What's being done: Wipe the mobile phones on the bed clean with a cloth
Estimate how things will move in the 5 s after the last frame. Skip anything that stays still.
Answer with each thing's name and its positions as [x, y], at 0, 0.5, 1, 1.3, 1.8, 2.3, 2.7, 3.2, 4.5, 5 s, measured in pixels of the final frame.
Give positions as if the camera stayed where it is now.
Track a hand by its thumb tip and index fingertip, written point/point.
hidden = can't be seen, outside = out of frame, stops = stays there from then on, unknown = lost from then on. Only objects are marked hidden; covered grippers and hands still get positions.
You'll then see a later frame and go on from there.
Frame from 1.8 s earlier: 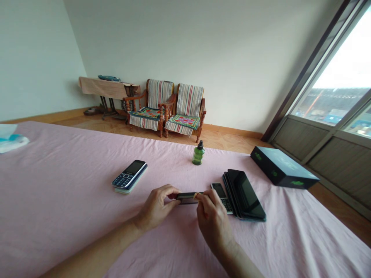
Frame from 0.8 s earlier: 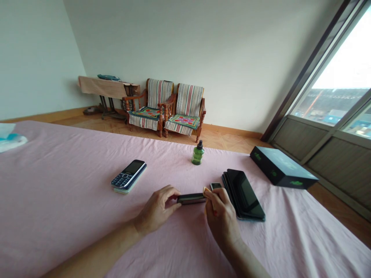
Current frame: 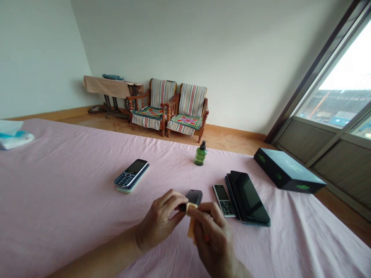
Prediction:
small yellow cloth: [191, 216] [197, 202] [186, 208] [193, 207] [194, 203] [194, 206] [200, 203] [210, 194] [194, 195] [196, 197]
left hand: [186, 209]/[190, 205] [186, 205]/[188, 199] [188, 211]/[191, 204] [187, 207]/[190, 205] [184, 204]/[189, 200] [178, 203]/[186, 199] [181, 202]/[189, 197] [182, 205]/[187, 201] stops
right hand: [199, 219]/[188, 210] [202, 219]/[194, 202] [188, 224]/[177, 212] [195, 219]/[185, 207] [200, 218]/[189, 203] [201, 211]/[190, 209] [207, 207]/[197, 202] [215, 200]/[207, 193] [198, 208]/[188, 194] [201, 211]/[191, 194]

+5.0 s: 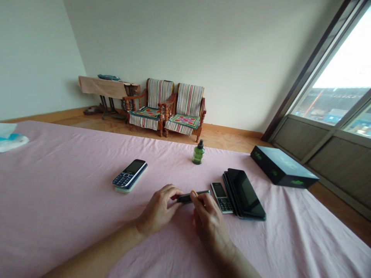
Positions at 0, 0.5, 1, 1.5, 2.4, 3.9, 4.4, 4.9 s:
small yellow cloth: [194, 195] [208, 191] [199, 193] [207, 195] [197, 198] [206, 210] [208, 208] [206, 205]
left hand: [180, 201]/[186, 199] [179, 200]/[183, 196] [180, 200]/[184, 197] [179, 200]/[183, 197] [180, 199]/[184, 198] [178, 199]/[181, 194] [182, 199]/[183, 192] [186, 211]/[187, 205]
right hand: [199, 208]/[189, 192] [213, 197]/[206, 189] [205, 200]/[196, 194] [211, 196]/[203, 193] [202, 201]/[192, 197] [210, 194]/[204, 188] [210, 192]/[206, 189] [208, 195]/[202, 188]

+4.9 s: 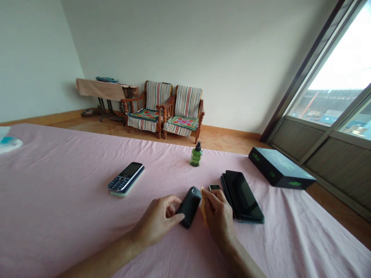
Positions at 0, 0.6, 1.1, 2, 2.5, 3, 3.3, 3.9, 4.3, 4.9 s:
black touchscreen phone: [189, 207] [193, 215] [193, 209] [192, 211] [191, 220] [192, 213] stops
small yellow cloth: [203, 208] [194, 195] [192, 215] [190, 213] [191, 222] [193, 232] [197, 190] [201, 228] [193, 194] [199, 213]
left hand: [183, 216]/[184, 209] [188, 238]/[195, 234] [193, 238]/[196, 235] [191, 237]/[190, 235] [192, 238]/[189, 235] [189, 233]/[189, 225] [193, 236]/[197, 225] [190, 233]/[198, 224] [189, 234]/[191, 230] [188, 234]/[194, 220]
right hand: [206, 198]/[200, 191] [200, 198]/[190, 195] [199, 224]/[188, 225] [197, 218]/[186, 220] [190, 200]/[180, 199] [203, 231]/[191, 227] [202, 192]/[194, 191] [205, 230]/[199, 240] [200, 197]/[191, 197] [205, 219]/[197, 223]

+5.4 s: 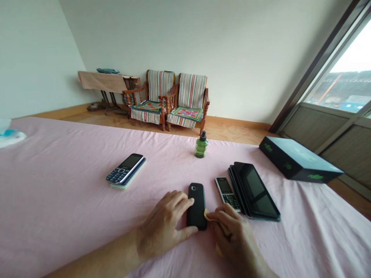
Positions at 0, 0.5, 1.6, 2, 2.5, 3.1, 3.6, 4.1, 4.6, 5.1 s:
black touchscreen phone: [197, 206] [197, 205] [197, 203] [196, 203] [194, 207] [196, 203] [196, 204] [192, 203] [203, 203] [231, 195]
small yellow cloth: [209, 217] [209, 218] [211, 217] [198, 212] [197, 213] [195, 215] [213, 218] [210, 224] [246, 201] [254, 201]
left hand: [193, 229]/[198, 204] [191, 226]/[196, 204] [191, 221]/[194, 218] [192, 220]/[192, 230] [189, 224]/[192, 231] [183, 214]/[194, 209] [192, 217]/[196, 199] [188, 202]/[191, 189] [202, 207]/[202, 202] [239, 208]/[223, 190]
right hand: [215, 220]/[204, 221] [215, 219]/[203, 220] [214, 216]/[204, 213] [206, 220]/[193, 216] [203, 187]/[190, 184] [201, 223]/[191, 221] [216, 205]/[207, 204] [211, 210]/[203, 213] [250, 192]/[243, 186] [260, 193]/[250, 185]

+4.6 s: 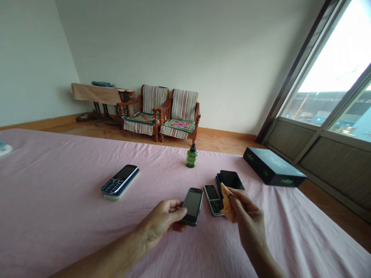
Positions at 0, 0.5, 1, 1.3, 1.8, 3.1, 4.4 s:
black touchscreen phone: [192, 206] [216, 199] [217, 198] [216, 197] hidden [214, 199] [214, 199]
small yellow cloth: [227, 203] [233, 202] [232, 203] [231, 203] [234, 201] [225, 209] [222, 211]
blue and silver keypad phone: [120, 179] [120, 179] [120, 179] [120, 179] [120, 179] [111, 186] [164, 191]
left hand: [191, 210]/[192, 208] [223, 211]/[211, 197] [225, 218]/[215, 185] [219, 216]/[208, 177] unknown
right hand: [230, 195]/[226, 190] [237, 195]/[230, 189] [234, 196]/[227, 191] [234, 196]/[227, 191] [238, 194]/[231, 189] [226, 205]/[222, 197] [222, 208]/[219, 199]

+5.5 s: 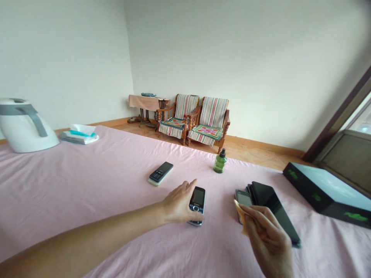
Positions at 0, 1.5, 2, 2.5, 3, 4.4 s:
small yellow cloth: [242, 217] [207, 194] [199, 198] [208, 196] [200, 193] [200, 213]
left hand: [202, 219]/[198, 179] [197, 236]/[200, 178] [201, 242]/[201, 177] [200, 241]/[201, 178] [200, 242]/[201, 178] [201, 238]/[207, 190]
right hand: [242, 218]/[238, 207] [211, 198]/[202, 195] [205, 203]/[193, 199] [214, 203]/[203, 199] [207, 201]/[196, 196] [210, 220]/[197, 221]

